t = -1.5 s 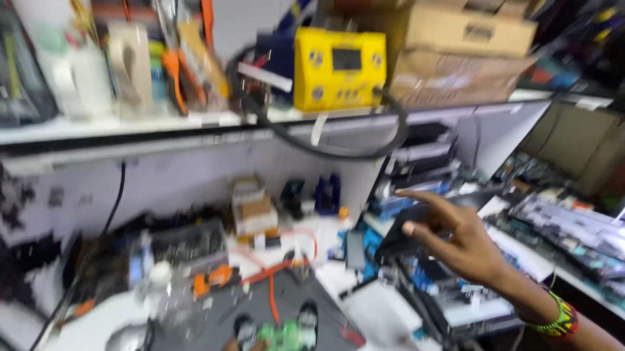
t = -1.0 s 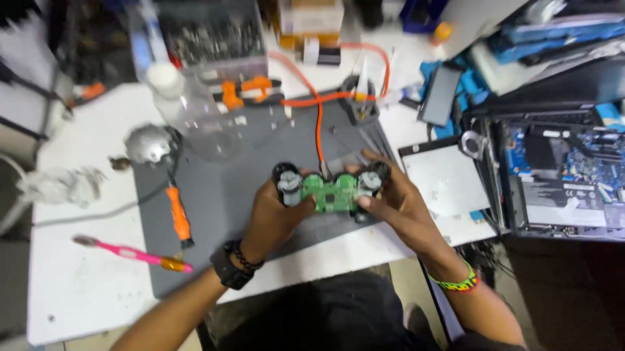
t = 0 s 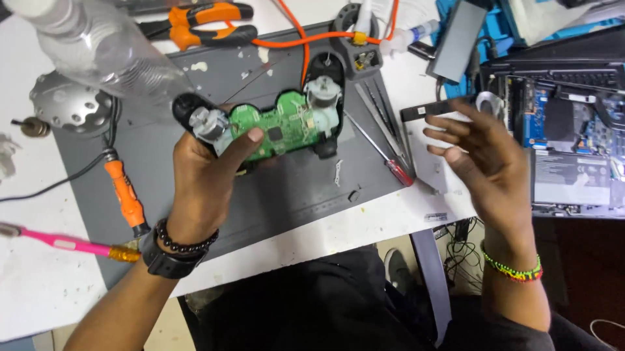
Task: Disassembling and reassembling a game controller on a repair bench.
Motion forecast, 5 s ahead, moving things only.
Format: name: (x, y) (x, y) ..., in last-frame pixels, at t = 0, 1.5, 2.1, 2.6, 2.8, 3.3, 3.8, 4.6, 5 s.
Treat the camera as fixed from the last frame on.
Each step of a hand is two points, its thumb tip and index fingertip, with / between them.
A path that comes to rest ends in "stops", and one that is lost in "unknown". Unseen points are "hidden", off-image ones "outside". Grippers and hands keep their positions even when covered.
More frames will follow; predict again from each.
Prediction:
opened black game controller with green circuit board: (270, 131) (317, 166) (312, 168) (319, 167) (327, 165) (352, 179) (330, 187) (270, 130) (313, 176)
small black controller button: (353, 195) (353, 195) (353, 195) (353, 195) (353, 195) (353, 195) (353, 195) (355, 200) (363, 206)
left hand: (258, 132)/(251, 116) (298, 175)/(284, 142) (294, 166)/(278, 163) (297, 170)/(308, 167) (294, 162)/(300, 171) (320, 230)/(328, 178) (311, 234)/(312, 185) (262, 160)/(248, 141) (309, 201)/(290, 169)
right hand: (442, 155)/(451, 108) (338, 161)/(348, 120) (332, 160)/(335, 132) (335, 147)/(332, 133) (347, 146)/(340, 129) (373, 162)/(355, 139) (366, 137)/(332, 143) (359, 209)/(350, 200) (361, 221)/(366, 211)

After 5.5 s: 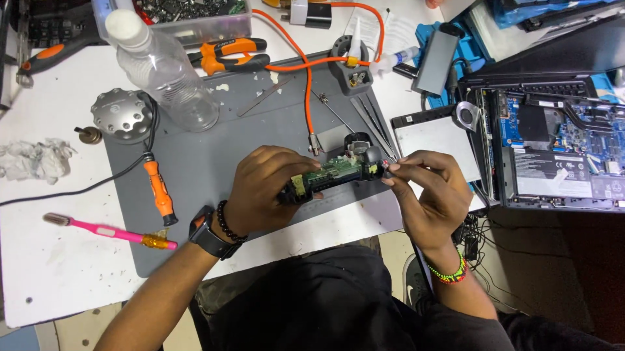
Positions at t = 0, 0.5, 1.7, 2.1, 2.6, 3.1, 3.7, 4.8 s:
small black controller button: (387, 172) (376, 169) (376, 177) (380, 182) (377, 185) (377, 184) (399, 175) (384, 185)
left hand: (314, 184)/(316, 169) (307, 185)/(315, 167) (315, 191)/(316, 167) (309, 190)/(319, 173) (302, 189)/(322, 174) (304, 189)/(320, 172) (301, 193)/(321, 174) (295, 196)/(319, 179)
right hand: (387, 173)/(393, 169) (378, 170)/(378, 166) (379, 179)/(380, 177) (380, 184)/(389, 174) (388, 179)/(383, 184) (381, 175)/(383, 178) (410, 165)/(403, 167) (383, 180)/(387, 184)

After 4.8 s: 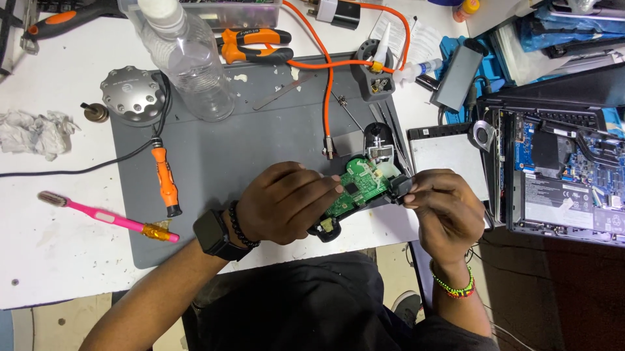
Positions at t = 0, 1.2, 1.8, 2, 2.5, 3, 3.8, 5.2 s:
opened black game controller with green circuit board: (354, 187) (349, 177) (346, 169) (346, 171) (346, 170) stops
small black controller button: (401, 200) (391, 180) (383, 169) (383, 170) (381, 171) (378, 173) hidden hidden
left hand: (317, 206)/(341, 189) (315, 194)/(336, 177) (323, 189)/(328, 168) (322, 189)/(328, 168) (328, 191)/(329, 168) (334, 193)/(328, 167) stops
right hand: (405, 197)/(407, 201) (393, 180)/(393, 176) (381, 167)/(384, 159) (384, 171)/(389, 162) (392, 170)/(386, 168) (386, 171)/(381, 169) (385, 164)/(378, 162) (385, 170)/(377, 166)

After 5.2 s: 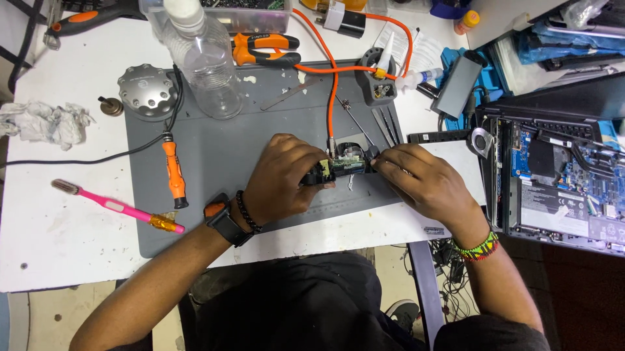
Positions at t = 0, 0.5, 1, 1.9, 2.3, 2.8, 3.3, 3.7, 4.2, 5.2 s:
opened black game controller with green circuit board: (344, 165) (346, 167) (347, 180) (353, 192) (353, 190) (356, 175) (357, 176) (359, 178) (361, 188) (361, 188)
small black controller button: hidden hidden hidden hidden hidden hidden (440, 184) hidden hidden (405, 201)
left hand: (334, 185)/(328, 160) (337, 191)/(329, 163) (341, 194)/(343, 189) (343, 220)/(349, 201) (340, 218)/(350, 199) (322, 196)/(345, 174) (344, 196)/(341, 168) (346, 196)/(345, 172) (340, 198)/(346, 181) (326, 200)/(347, 193)
right hand: (385, 167)/(377, 164) (384, 176)/(375, 169) (381, 192)/(384, 187) (401, 200)/(405, 195) (400, 201)/(404, 195) (402, 187)/(403, 185) (468, 179)/(458, 176) (390, 200)/(407, 145) (401, 209)/(406, 178) (412, 207)/(411, 208)

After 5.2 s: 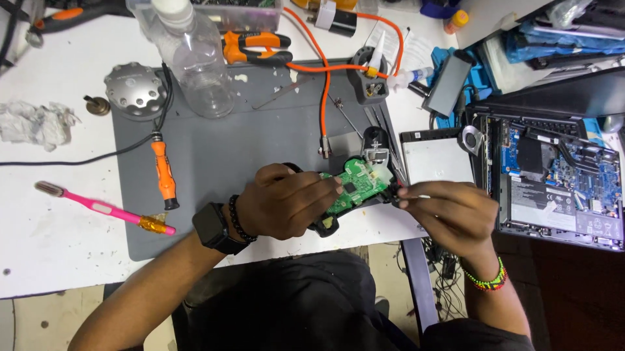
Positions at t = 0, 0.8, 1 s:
opened black game controller with green circuit board: (352, 187) (357, 205) (357, 206)
small black controller button: (395, 200) (402, 218) (401, 217)
left hand: (317, 200)/(338, 193) (322, 232)/(346, 215) (320, 230)/(342, 212)
right hand: (402, 207)/(401, 207) (401, 219)/(408, 220) (403, 216)/(409, 217)

